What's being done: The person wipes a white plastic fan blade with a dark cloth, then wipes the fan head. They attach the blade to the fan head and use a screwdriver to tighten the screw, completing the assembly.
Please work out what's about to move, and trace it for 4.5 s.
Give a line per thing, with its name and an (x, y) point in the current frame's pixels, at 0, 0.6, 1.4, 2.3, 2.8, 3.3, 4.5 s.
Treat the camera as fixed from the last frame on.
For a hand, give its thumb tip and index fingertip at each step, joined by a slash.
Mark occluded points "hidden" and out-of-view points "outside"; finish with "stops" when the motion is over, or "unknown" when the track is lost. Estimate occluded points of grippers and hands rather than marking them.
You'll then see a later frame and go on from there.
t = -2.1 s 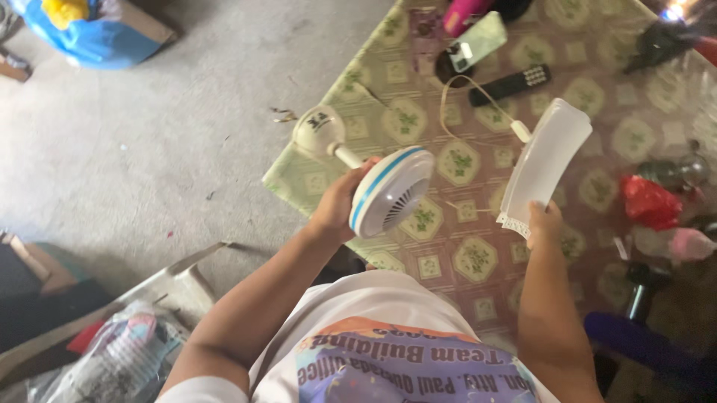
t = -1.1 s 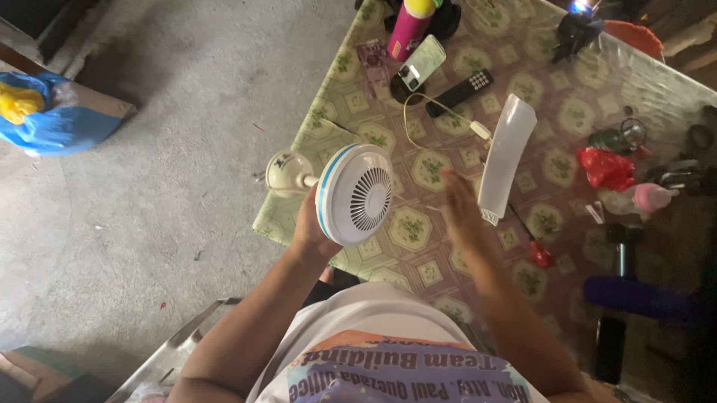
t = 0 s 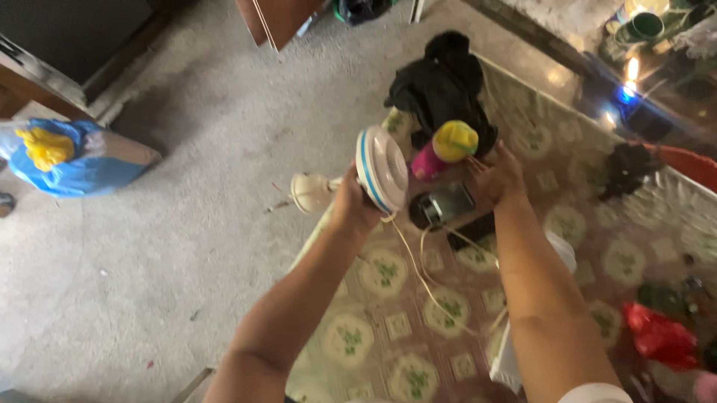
white fan head with blue stripe: (378, 171) (368, 186) (365, 330) (373, 373) (370, 391) outside (389, 384)
dark cloth: (443, 90) (511, 34) outside outside outside outside outside
left hand: (356, 160)/(382, 150) (352, 176)/(371, 163) (341, 316)/(366, 309) (362, 349)/(387, 351) (357, 360)/(390, 361) (370, 374)/(409, 386) (390, 353)/(417, 370)
right hand: (502, 142)/(492, 144) (573, 31)/(561, 30) (481, 353)/(486, 329) outside (475, 393)/(479, 378) outside/(433, 393) (411, 387)/(441, 360)

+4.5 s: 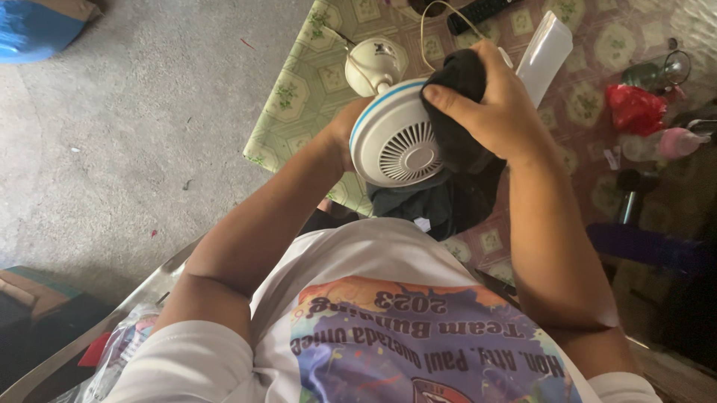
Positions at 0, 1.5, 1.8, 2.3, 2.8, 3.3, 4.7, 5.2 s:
white fan head with blue stripe: (401, 132) (406, 77) (396, 83) (399, 92) (413, 109) (434, 84) (422, 105) (428, 98)
dark cloth: (454, 151) (421, 177) (427, 176) (431, 183) (431, 190) (415, 184) (405, 198) (402, 195)
left hand: (399, 98)/(430, 110) (379, 47)/(426, 57) (382, 67)/(422, 76) (387, 72)/(425, 71) (404, 78)/(444, 87) (400, 73)/(428, 81) (398, 87)/(422, 96) (405, 79)/(428, 88)
right hand: (429, 96)/(458, 69) (446, 133)/(461, 107) (454, 132)/(469, 112) (462, 114)/(468, 85) (470, 116)/(480, 98) (425, 175)/(430, 168) (395, 178)/(400, 149) (400, 165)/(409, 139)

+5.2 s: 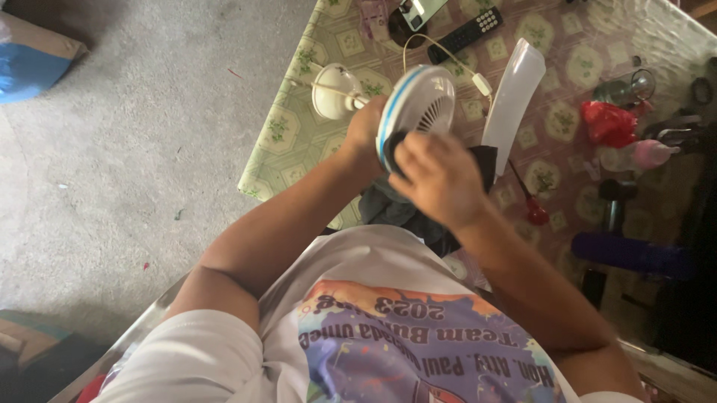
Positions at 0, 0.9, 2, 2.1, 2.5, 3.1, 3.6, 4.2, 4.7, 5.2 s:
white fan head with blue stripe: (413, 114) (413, 106) (428, 108) (433, 123) (470, 138) (476, 139) (420, 123) (440, 131) (434, 127) (432, 123)
dark cloth: (398, 201) (410, 194) (412, 205) (441, 200) (428, 216) (432, 224) (459, 199) (481, 221) (491, 220) (483, 215)
left hand: (392, 98)/(413, 105) (383, 85)/(413, 86) (403, 82)/(410, 80) (409, 89)/(416, 86) (440, 106)/(445, 99) (466, 154)/(469, 109) (410, 122)/(438, 113) (410, 127)/(436, 125) (407, 137)/(429, 138) (409, 140)/(428, 143)
right hand: (394, 173)/(402, 148) (412, 182)/(424, 166) (430, 121)/(450, 113) (476, 78)/(488, 77) (472, 92)/(468, 77) (543, 173)/(506, 129) (430, 218)/(497, 170) (447, 226)/(509, 195) (458, 230)/(515, 191) (455, 226)/(509, 185)

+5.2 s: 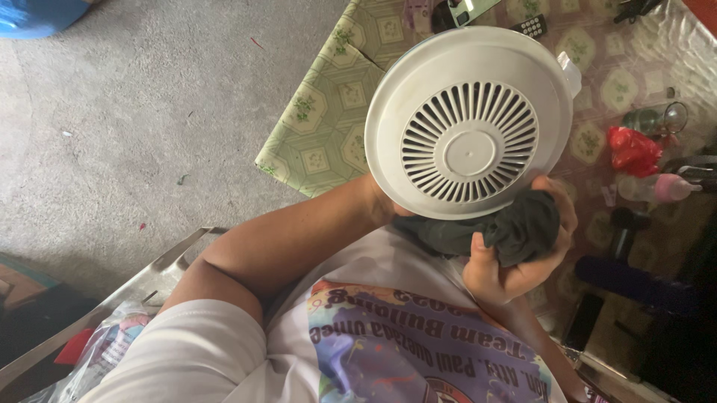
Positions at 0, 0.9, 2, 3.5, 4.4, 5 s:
white fan head with blue stripe: (468, 123) (476, 122) (480, 121) (419, 94) (426, 103) (446, 134)
dark cloth: (510, 229) (503, 222) (516, 215) outside outside outside
left hand: (440, 138)/(460, 144) (444, 146)/(467, 150) (448, 143)/(470, 150) (394, 78)/(423, 75) (408, 87)/(432, 83) (433, 102)/(442, 108)
right hand: (476, 236)/(545, 202) (485, 227)/(549, 187) (492, 230)/(552, 191) outside (553, 36)/(529, 39) (495, 162)/(489, 116)

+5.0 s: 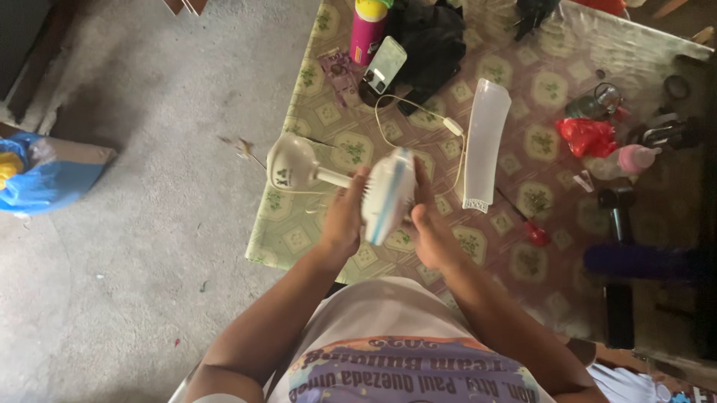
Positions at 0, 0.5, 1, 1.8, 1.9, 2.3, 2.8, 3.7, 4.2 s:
white fan head with blue stripe: (384, 195) (425, 200) (451, 207) (377, 212) (377, 212) (377, 202) (380, 203) (380, 226) (375, 216)
left hand: (364, 173)/(377, 173) (338, 172)/(338, 163) (357, 200)/(340, 171) (378, 220)/(364, 177) (383, 218)/(360, 167) (393, 228)/(381, 170) (382, 232)/(375, 195) (405, 197)/(402, 186) (374, 174)/(373, 169)
right hand: (425, 209)/(414, 168) (474, 197)/(432, 175) (499, 206)/(456, 183) (407, 214)/(390, 206) (404, 213)/(390, 206) (398, 201)/(389, 198) (414, 195)/(405, 179) (412, 201)/(403, 183) (411, 201)/(399, 185)

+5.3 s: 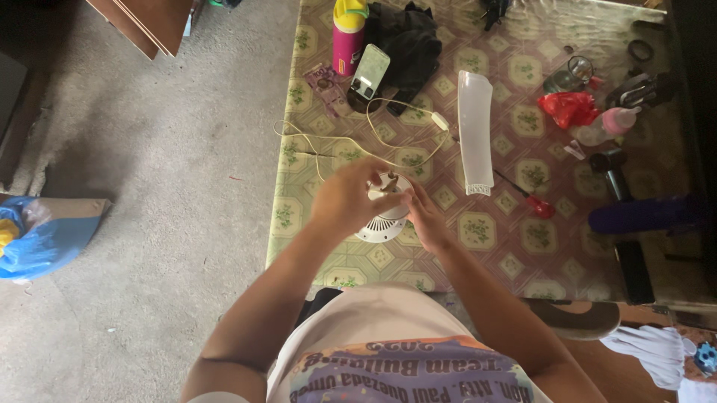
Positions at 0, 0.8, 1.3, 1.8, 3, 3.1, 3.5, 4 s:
left hand: (404, 195)/(382, 173) (374, 162)/(374, 165) (389, 197)/(387, 179) (391, 191)/(373, 199) (387, 226)/(386, 204) (376, 227)/(374, 201) (367, 201)/(361, 197) (384, 206)/(383, 184)
right hand: (412, 190)/(401, 175) (414, 191)/(403, 176) (415, 189)/(401, 176) (414, 188)/(400, 176) (417, 185)/(405, 172) (417, 187)/(405, 173) (414, 186)/(402, 173) (399, 203)/(403, 190)

